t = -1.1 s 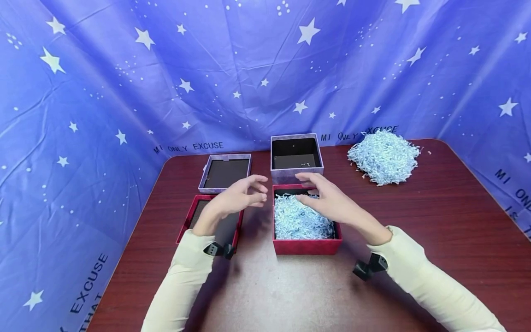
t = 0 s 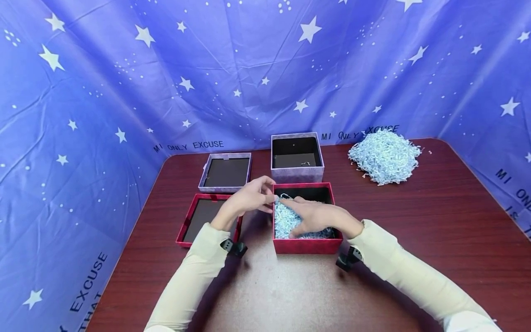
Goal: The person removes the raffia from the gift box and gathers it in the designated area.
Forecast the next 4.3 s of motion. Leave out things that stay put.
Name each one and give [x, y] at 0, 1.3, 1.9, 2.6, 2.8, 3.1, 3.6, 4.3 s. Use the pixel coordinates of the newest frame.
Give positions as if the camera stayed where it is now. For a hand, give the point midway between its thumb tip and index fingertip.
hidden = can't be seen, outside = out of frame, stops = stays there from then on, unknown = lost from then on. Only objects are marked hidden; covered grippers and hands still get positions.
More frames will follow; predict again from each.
bunch of light blue shredded raffia: [297, 220] [304, 204] [332, 182] [378, 178] [385, 185] [395, 193] [410, 205] hidden
right hand: [288, 218] [308, 187] [338, 159] [396, 150] [403, 158] [412, 168] [426, 179] unknown

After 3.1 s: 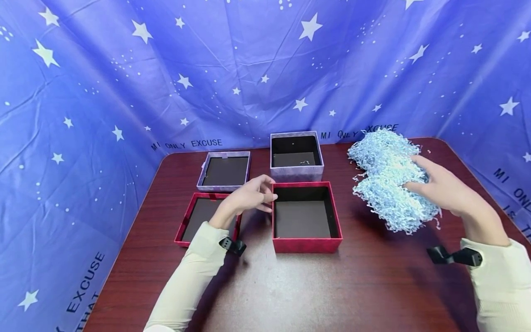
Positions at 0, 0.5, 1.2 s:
bunch of light blue shredded raffia: [397, 194] [412, 206] hidden
right hand: [413, 168] [426, 178] unknown

